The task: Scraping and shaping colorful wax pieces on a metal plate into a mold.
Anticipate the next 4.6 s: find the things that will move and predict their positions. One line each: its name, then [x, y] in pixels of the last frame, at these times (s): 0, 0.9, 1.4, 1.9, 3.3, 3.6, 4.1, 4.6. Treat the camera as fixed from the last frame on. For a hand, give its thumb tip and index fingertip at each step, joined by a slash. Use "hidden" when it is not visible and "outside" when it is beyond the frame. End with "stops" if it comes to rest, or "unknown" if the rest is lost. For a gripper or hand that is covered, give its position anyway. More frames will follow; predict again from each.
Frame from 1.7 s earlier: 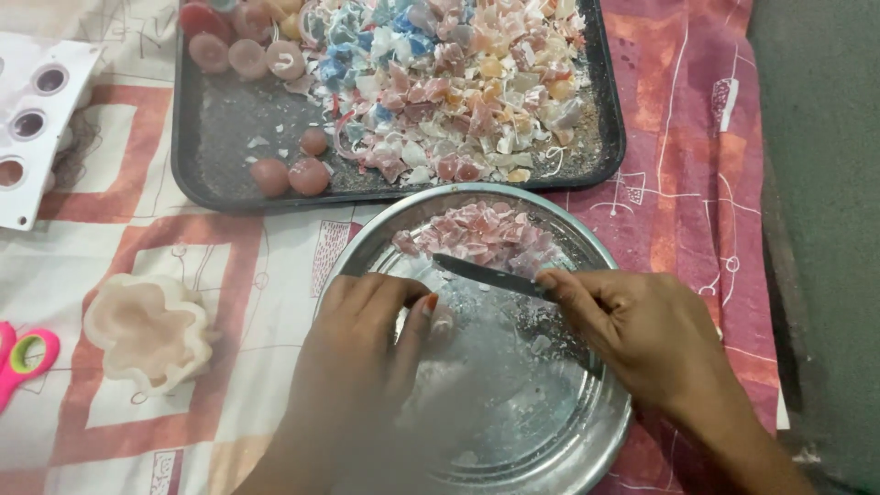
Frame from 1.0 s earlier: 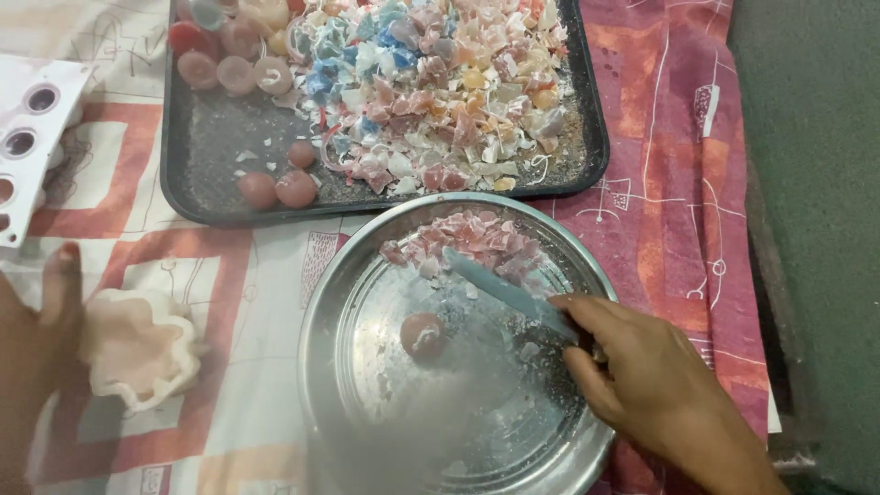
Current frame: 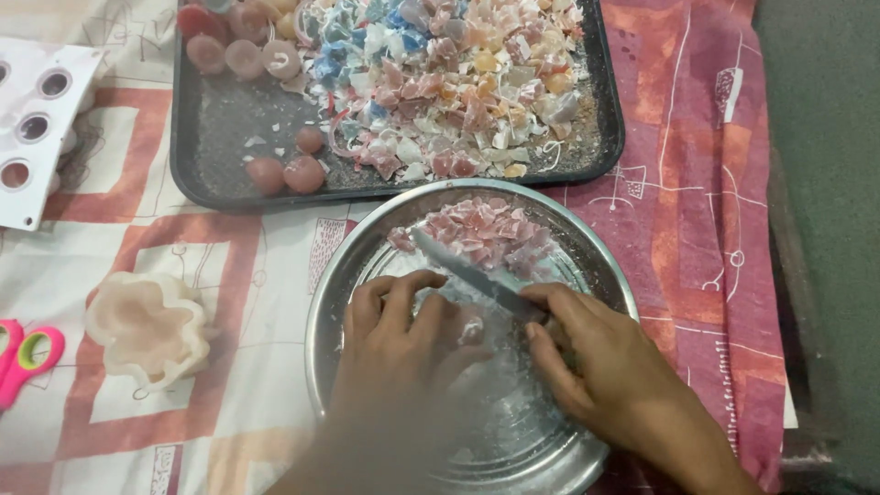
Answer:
table knife with looped handle: [512, 301] [614, 261] [625, 257] [667, 224] [717, 261] [713, 265] [771, 298] [727, 285]
black tray of wax scraps: [396, 87] [395, 87] [414, 85] [406, 79] [355, 87] [355, 87] [355, 87] [380, 86]
white silicone multi-cavity mold: [27, 124] [27, 124] outside outside outside outside outside outside
left hand: [476, 381]/[473, 356] [200, 213]/[174, 161] [86, 121]/[52, 96] [198, 90]/[176, 110] unknown
right hand: [529, 336]/[525, 297] [615, 290]/[637, 313] [623, 291]/[628, 310] [660, 255]/[654, 280] [715, 302]/[699, 315] [710, 307]/[698, 321] [761, 334]/[736, 349] [724, 327]/[706, 336]

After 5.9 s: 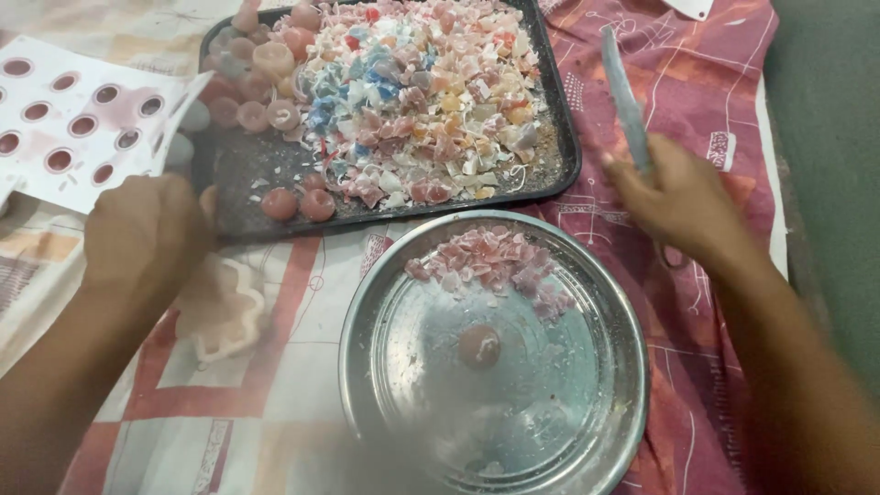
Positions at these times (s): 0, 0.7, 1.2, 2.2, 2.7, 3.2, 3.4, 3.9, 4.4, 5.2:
table knife with looped handle: [639, 151] [485, 64] [490, 101] [760, 316] [783, 297] [609, 304] [530, 319] [476, 326] [507, 307] [511, 326]
black tray of wax scraps: [385, 107] [315, 94] [280, 87] [290, 109] stops
white silicone multi-cavity mold: [76, 117] [51, 104] [139, 127] stops
round steel plate: [494, 362] [494, 362] [494, 362] [460, 360] [467, 362] [486, 351] stops
pink wax ball with wick: [480, 345] [480, 345] [480, 345] [480, 345] [480, 345] [467, 340] [445, 337] [448, 328] [445, 326] hidden
pink and white patterned cloth: [639, 261] [639, 261] [639, 261] [611, 255] [637, 251] [637, 242] stops
left hand: [223, 194]/[182, 210] [132, 188]/[123, 187] [167, 174]/[150, 182] [335, 315]/[326, 293] [339, 308]/[332, 288] [481, 359]/[459, 328] [467, 351]/[424, 336] [463, 352]/[424, 336] [454, 369]/[449, 335] [518, 349]/[516, 302]
right hand: [612, 170]/[627, 184] [484, 101]/[495, 89] [468, 132]/[488, 128] [711, 336]/[772, 319] [789, 312]/[814, 323] [635, 339]/[627, 320] [549, 349]/[552, 344] [493, 361]/[501, 347] [519, 342]/[518, 288] [537, 380]/[534, 340]

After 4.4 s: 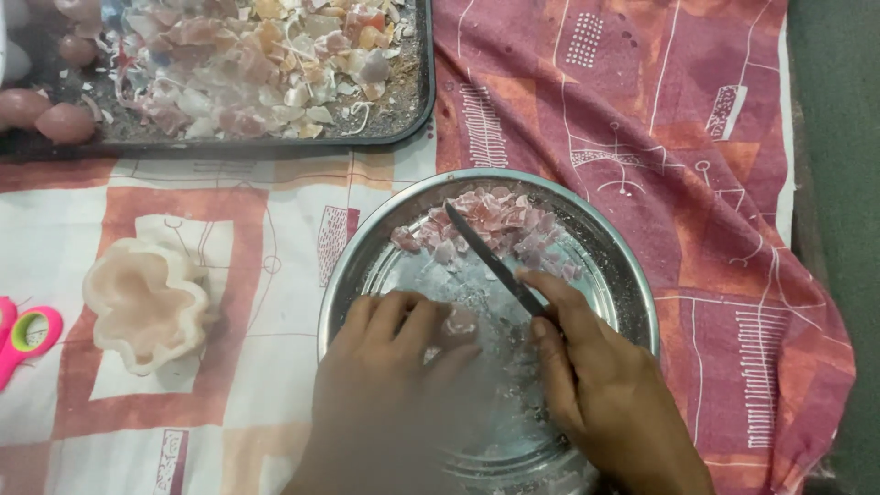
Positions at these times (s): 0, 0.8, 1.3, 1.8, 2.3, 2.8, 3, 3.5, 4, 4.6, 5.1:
table knife with looped handle: [524, 294] [528, 316] [566, 321] [627, 300] [547, 332] [504, 334] [501, 330] [487, 304] [526, 307] [582, 339] [550, 342]
pink wax ball with wick: [457, 325] hidden hidden [465, 346] [463, 340] [471, 333] [466, 330] [465, 324] [468, 319] [482, 322] [474, 333]
left hand: [465, 369]/[459, 332] [552, 356]/[542, 295] [530, 330]/[528, 317] [473, 274]/[467, 257] [477, 367]/[450, 327] [482, 357]/[450, 326] [479, 356]/[446, 326] [477, 370]/[460, 335] [472, 358]/[462, 301] [470, 365]/[483, 301] [462, 344]/[484, 298]
right hand: [538, 335]/[536, 272] [561, 377]/[554, 331] [576, 368]/[587, 327] [629, 338]/[644, 297] [564, 364]/[564, 340] [539, 376]/[535, 340] [538, 370]/[534, 325] [548, 351]/[520, 312] [537, 334]/[546, 312] [640, 399]/[597, 326] [678, 420]/[586, 320]

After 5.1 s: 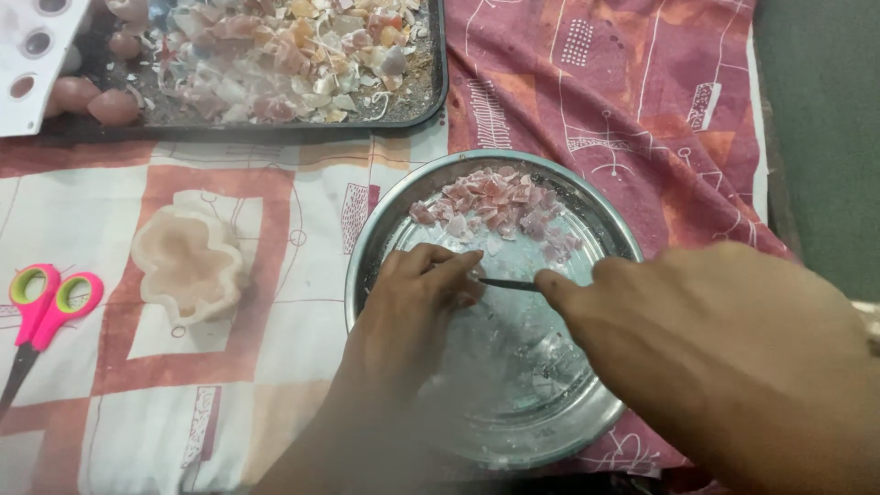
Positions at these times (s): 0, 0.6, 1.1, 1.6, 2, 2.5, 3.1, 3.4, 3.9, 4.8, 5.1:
table knife with looped handle: [533, 286] [633, 134] [520, 265] [548, 280] [569, 291] [577, 306] [598, 264] [579, 267] [528, 281] [504, 291] [501, 298]
pink wax ball with wick: [467, 286] [466, 283] [465, 281] [454, 265] [462, 271] [479, 267] [478, 276] [476, 280] [479, 274] [474, 281] [474, 281]
left hand: [456, 298]/[477, 256] [461, 302]/[477, 274] [448, 295]/[470, 255] [446, 262]/[461, 252] [467, 305]/[462, 243] [470, 301]/[486, 238] [475, 312]/[479, 252] [491, 318]/[466, 248] [488, 300]/[455, 272] [565, 186]/[549, 137] [554, 197]/[546, 137]
right hand: [640, 344]/[566, 269] [584, 275]/[581, 249] [585, 270]/[605, 268] [576, 305]/[548, 283] [598, 319]/[609, 306] [597, 337]/[608, 323] [577, 302]/[566, 277] [568, 304]/[577, 262] [547, 325]/[548, 294] [531, 347]/[534, 314] [548, 349]/[536, 319]

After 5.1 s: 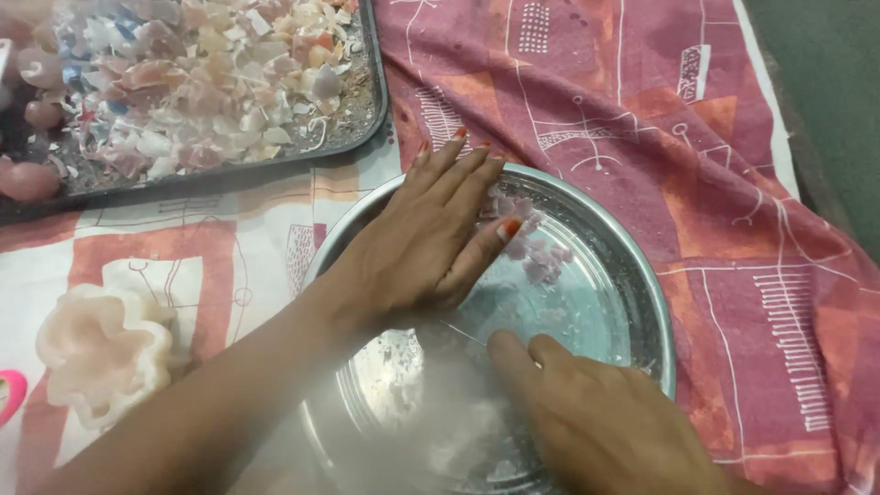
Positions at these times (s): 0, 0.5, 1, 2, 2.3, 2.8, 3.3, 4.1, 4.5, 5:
table knife with looped handle: [477, 340] [477, 363] [469, 339] [510, 306] [490, 332] [475, 336] [467, 334] [456, 335] [450, 302] [466, 281]
left hand: [505, 228]/[489, 159] [484, 229]/[485, 158] [475, 237]/[485, 172] [451, 347]/[440, 303] [450, 361]/[423, 341] [449, 282]/[405, 268] [457, 222]/[429, 159] [438, 235]/[434, 168] [420, 208]/[432, 151] [427, 315]/[416, 279]
right hand: [537, 391]/[519, 357] [534, 388]/[521, 371] [513, 350]/[515, 347] [519, 332]/[537, 330] [508, 363]/[518, 338] [514, 367]/[506, 336] [516, 365]/[504, 339] [510, 357]/[480, 333] [499, 311]/[496, 302] [478, 308]/[502, 306]

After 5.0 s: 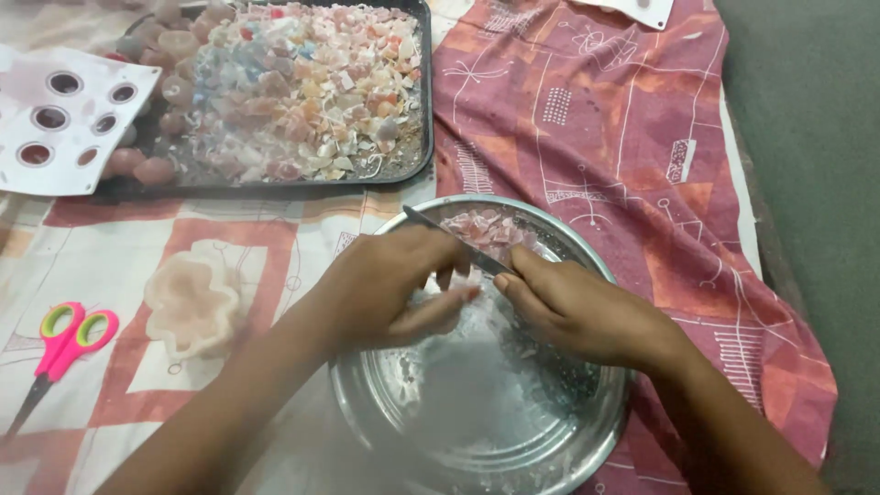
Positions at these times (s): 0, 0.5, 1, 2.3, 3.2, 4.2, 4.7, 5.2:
table knife with looped handle: [492, 265] [482, 291] [476, 300] [470, 289] [487, 279] [491, 268] [489, 260] [472, 250]
pink wax ball with wick: [453, 299] [450, 295] [460, 309] [447, 304] [447, 304] [434, 299] [437, 293] [440, 306]
left hand: [462, 280]/[457, 253] [459, 324]/[429, 291] [457, 326]/[436, 300] [492, 191]/[489, 145] [442, 325]/[437, 284] [443, 310]/[420, 284] [448, 306]/[420, 283] [450, 313]/[420, 303]
right hand: [499, 286]/[517, 292] [497, 314]/[506, 299] [492, 329]/[496, 305] [492, 310]/[502, 301] [492, 301]/[504, 295] [523, 298]/[483, 236] [552, 243]/[511, 256] [498, 229]/[510, 230]

